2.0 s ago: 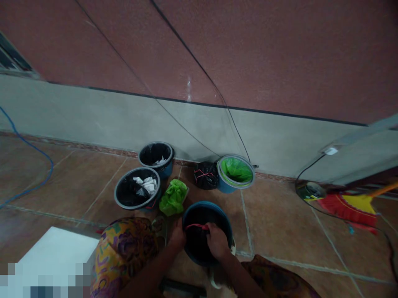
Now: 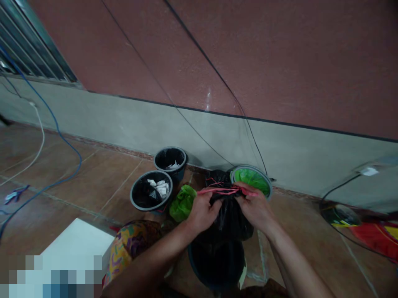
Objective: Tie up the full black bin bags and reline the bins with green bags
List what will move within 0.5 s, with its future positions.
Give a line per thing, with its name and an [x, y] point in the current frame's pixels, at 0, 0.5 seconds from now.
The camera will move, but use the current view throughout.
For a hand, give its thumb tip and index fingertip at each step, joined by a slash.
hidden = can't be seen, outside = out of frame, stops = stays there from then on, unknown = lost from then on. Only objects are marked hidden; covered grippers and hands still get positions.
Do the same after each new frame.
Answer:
black bin bag with red drawstring: [226, 215] [208, 174]
left hand: [221, 199]/[227, 192] [202, 164]/[206, 160]
right hand: [233, 189]/[226, 189] [214, 160]/[210, 159]

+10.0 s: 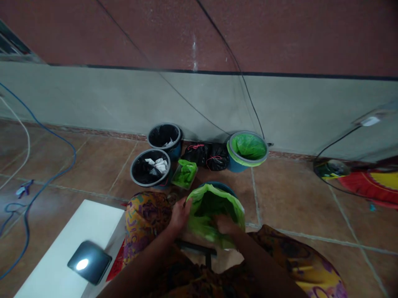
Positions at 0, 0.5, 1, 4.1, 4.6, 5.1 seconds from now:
right hand: [217, 223]/[214, 223] [210, 221]/[211, 223] [217, 210]/[215, 208] [238, 222]/[240, 222] [231, 192]/[231, 190] [237, 191]/[234, 188]

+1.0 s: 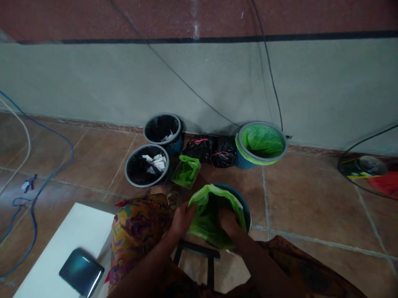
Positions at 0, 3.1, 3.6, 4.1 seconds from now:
right hand: [221, 214]/[220, 211] [246, 232]/[248, 230] [239, 196]/[239, 192] [245, 195]/[242, 191]

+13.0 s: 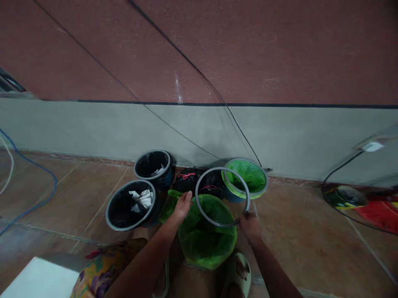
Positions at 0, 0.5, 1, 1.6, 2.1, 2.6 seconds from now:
grey bin rim ring: [223, 197] [210, 229] stops
left hand: [189, 193]/[194, 196] [181, 226]/[184, 224] [177, 230]/[179, 229] [180, 228]/[179, 226] stops
right hand: [242, 215]/[241, 218] [236, 238]/[235, 240] [233, 242]/[233, 242] [235, 238]/[237, 238] stops

